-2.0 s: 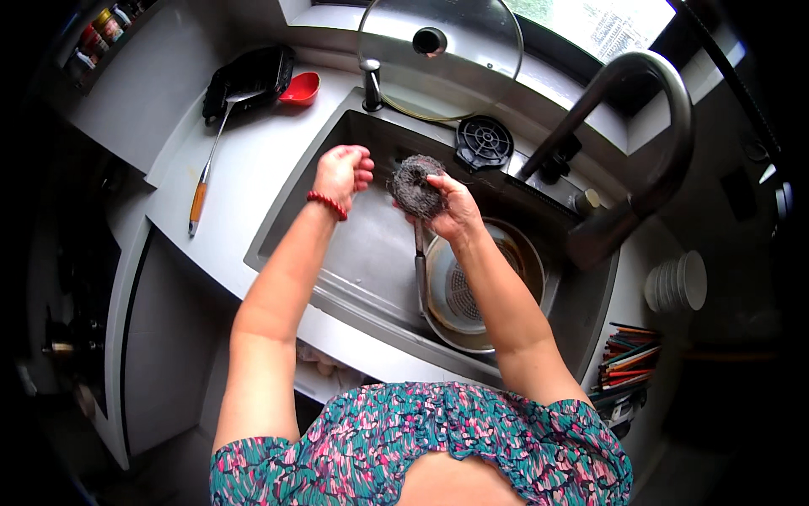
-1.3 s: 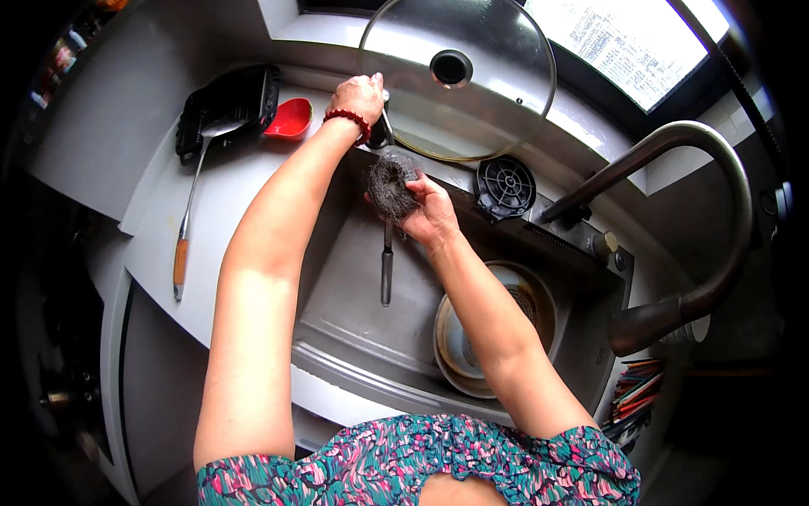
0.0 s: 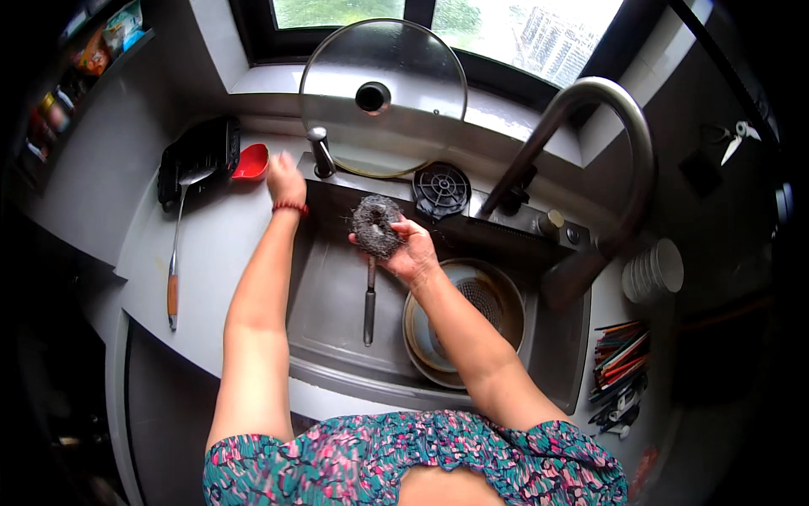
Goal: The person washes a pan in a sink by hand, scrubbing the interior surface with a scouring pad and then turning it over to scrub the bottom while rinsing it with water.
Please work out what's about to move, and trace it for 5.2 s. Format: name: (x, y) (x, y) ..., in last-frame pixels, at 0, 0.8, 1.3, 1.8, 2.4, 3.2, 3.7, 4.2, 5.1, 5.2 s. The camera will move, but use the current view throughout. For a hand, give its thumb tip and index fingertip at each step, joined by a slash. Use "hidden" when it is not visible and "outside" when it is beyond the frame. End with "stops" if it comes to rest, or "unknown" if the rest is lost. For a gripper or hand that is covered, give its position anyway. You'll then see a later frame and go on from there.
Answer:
steel wool scrubber with long metal handle: (375, 231) (483, 283) (465, 294) (466, 301) (476, 300) (478, 284) (476, 281) (495, 300) (457, 313) (461, 320)
light blue frying pan: (470, 310) (470, 310) (450, 325) (452, 318) (471, 329) (478, 325) (484, 335) (473, 361) (426, 326) (423, 324)
left hand: (289, 156)/(291, 166) (389, 307)/(387, 307) (401, 278)/(399, 272) (397, 278)/(401, 267) (434, 306)/(424, 266) (443, 280)/(439, 266) (464, 328)/(460, 317) (450, 344)/(449, 327) (468, 368)/(471, 349) (468, 370)/(472, 354)
right hand: (396, 224)/(373, 204) (500, 277)/(477, 262) (476, 281)/(453, 276) (480, 289)/(458, 281) (494, 290)/(470, 277) (496, 267)/(470, 258) (495, 267)/(467, 262) (453, 329)/(428, 309) (454, 339)/(429, 320) (458, 345)/(433, 326)

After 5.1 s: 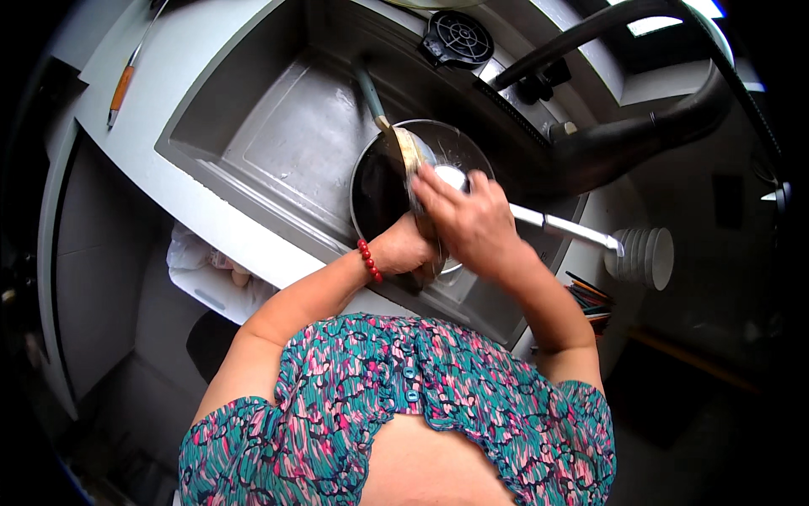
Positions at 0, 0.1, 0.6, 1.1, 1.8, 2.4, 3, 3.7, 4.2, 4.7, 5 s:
steel wool scrubber with long metal handle: (455, 185) (456, 194) (456, 181) (505, 175) (445, 173) (492, 153) (443, 168) (485, 171) (440, 191) (452, 178) (444, 182)
light blue frying pan: (416, 183) (414, 183) (416, 186) (421, 192) (410, 188) (416, 198) (411, 202) (401, 202) stops
left hand: (443, 254)/(453, 234) (442, 256)/(452, 240) (446, 265)/(454, 251) (440, 268)/(442, 261) (432, 273)/(441, 261) (429, 273)/(427, 268) (424, 275)/(421, 272) (428, 231)/(418, 176) (417, 230)/(417, 166) stops
right hand: (440, 213)/(420, 181) (443, 222)/(422, 189) (447, 211)/(427, 175) (439, 183)/(416, 151) (442, 208)/(414, 172) (436, 174)/(405, 144) (440, 200)/(402, 169) (427, 194)/(391, 165) (440, 225)/(403, 191) (448, 206)/(417, 170) (441, 211)/(409, 176)

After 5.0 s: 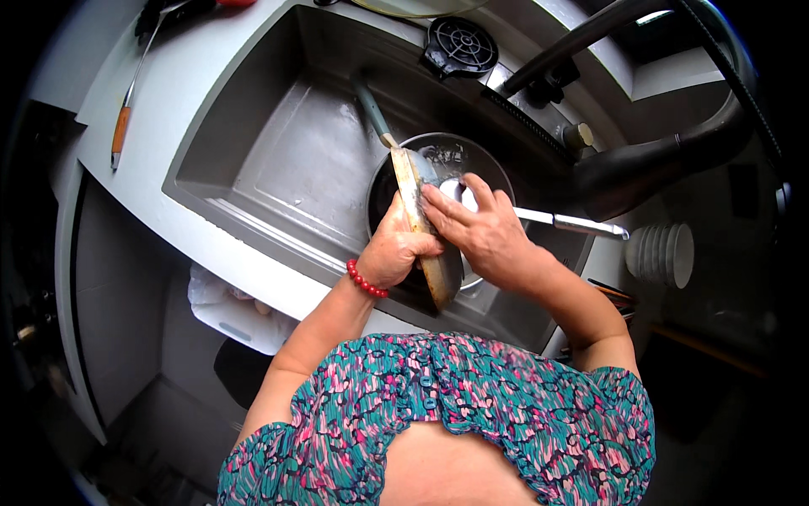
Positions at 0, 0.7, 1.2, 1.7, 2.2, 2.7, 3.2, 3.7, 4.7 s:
steel wool scrubber with long metal handle: (461, 196) (506, 180) (444, 171) (450, 174) (446, 153) (495, 139) (495, 146) (526, 179) (522, 234)
light blue frying pan: (425, 220) (433, 222) (436, 230) (439, 230) (442, 223) (444, 217) (446, 218) (472, 226) (445, 201)
left hand: (439, 243)/(435, 180) (439, 240)/(438, 181) (444, 240)/(440, 182) (453, 244)/(452, 195) (448, 240)/(446, 192) (454, 240)/(450, 192) (457, 231)/(451, 185) (426, 166)/(444, 172) (408, 181)/(434, 167)
right hand: (460, 225)/(428, 194) (450, 195)/(422, 167) (446, 212)/(416, 184) (451, 209)/(422, 186) (441, 189)/(417, 169) (438, 179)/(417, 162) (441, 180)/(415, 160) (463, 201)/(440, 171) (498, 253)/(498, 218)

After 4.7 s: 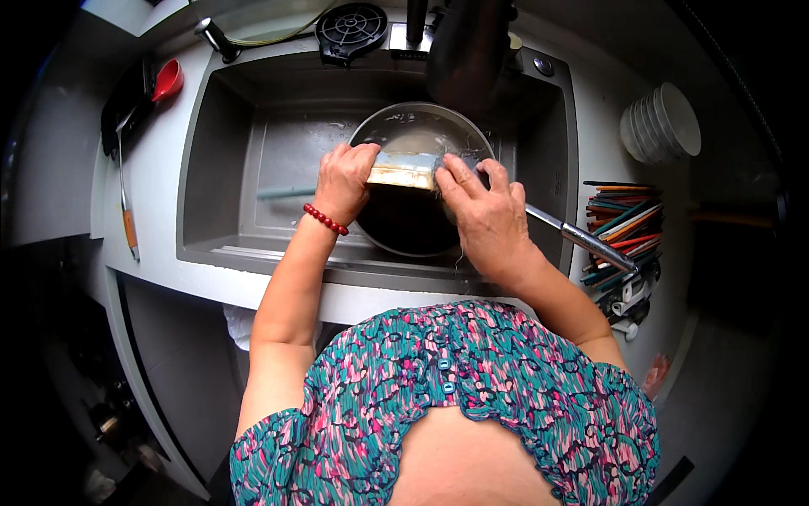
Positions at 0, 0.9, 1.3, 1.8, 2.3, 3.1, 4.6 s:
steel wool scrubber with long metal handle: (478, 177) (500, 185) (505, 236) (496, 244) (440, 194) (486, 175) (469, 204)
light blue frying pan: (404, 173) (412, 175) (409, 170) (405, 186) (414, 178) (418, 163) (424, 173)
left hand: (362, 171)/(378, 148) (363, 188)/(366, 167) (353, 171)/(355, 159) (361, 178)/(358, 166) (369, 176)/(358, 165) (355, 162)/(351, 161) (371, 188)/(362, 172)
right hand: (462, 205)/(443, 171) (478, 200)/(473, 170) (453, 201)/(451, 171) (440, 222)/(430, 186) (427, 221)/(408, 193) (465, 207)/(456, 174) (457, 227)/(444, 198)

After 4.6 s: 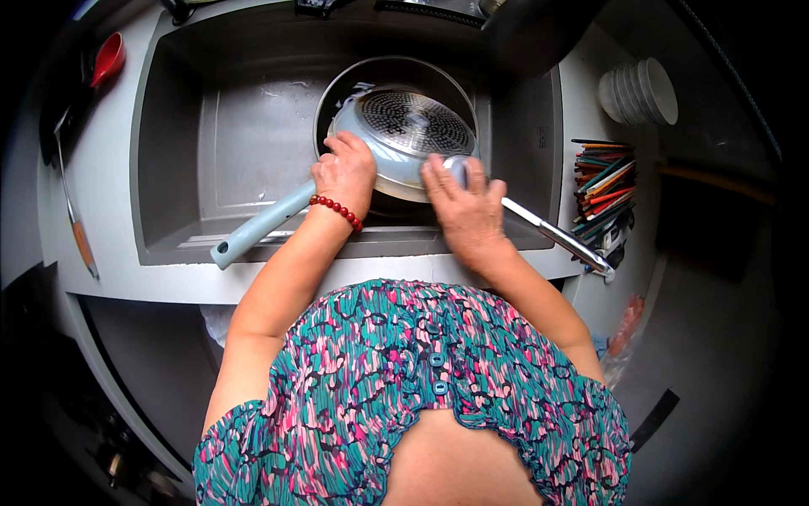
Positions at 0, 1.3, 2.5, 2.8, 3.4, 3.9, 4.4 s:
steel wool scrubber with long metal handle: (460, 172) (468, 156) (442, 153) (430, 150) (430, 160) (406, 143) (394, 138)
light blue frying pan: (404, 137) (400, 136) (401, 138) (398, 136) (401, 136) (394, 127) (397, 118)
right hand: (446, 196)/(433, 165) (457, 189)/(432, 166) (441, 194)/(412, 177) (434, 195)/(405, 177) (427, 201)/(402, 180) (400, 184)/(377, 161) (391, 180)/(370, 155)

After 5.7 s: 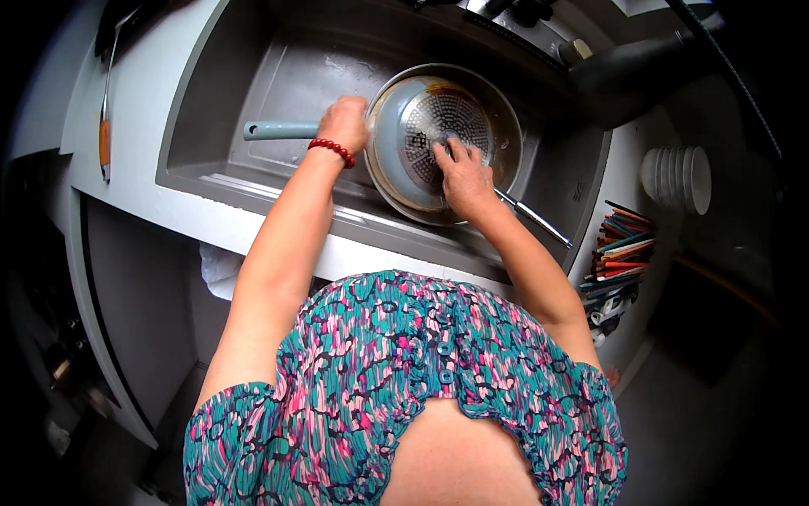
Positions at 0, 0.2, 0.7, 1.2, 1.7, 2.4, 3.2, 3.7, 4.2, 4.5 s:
steel wool scrubber with long metal handle: (501, 195) (511, 199) (510, 182) (509, 164) (507, 145) (540, 150) (545, 148) (554, 169) (527, 186) (536, 174)
light blue frying pan: (430, 139) (428, 142) (426, 145) (440, 150) (453, 143) (478, 173) (489, 183) (501, 187) (506, 178) (501, 180)
left hand: (356, 121)/(360, 113) (350, 130)/(347, 134) (365, 138)/(346, 126) (370, 183)/(375, 180) (387, 183)/(406, 174) (426, 201)/(466, 183) (457, 209)/(495, 189) (463, 218)/(498, 200) (457, 221)/(494, 200) (459, 216)/(491, 198)
right hand: (450, 176)/(436, 146) (459, 162)/(451, 133) (466, 146)/(467, 123) (479, 142)/(478, 126) (507, 152)/(511, 130) (502, 164)/(505, 129) (513, 164)/(518, 130) (523, 179)/(533, 147) (500, 193)/(512, 163) (505, 186)/(516, 156)

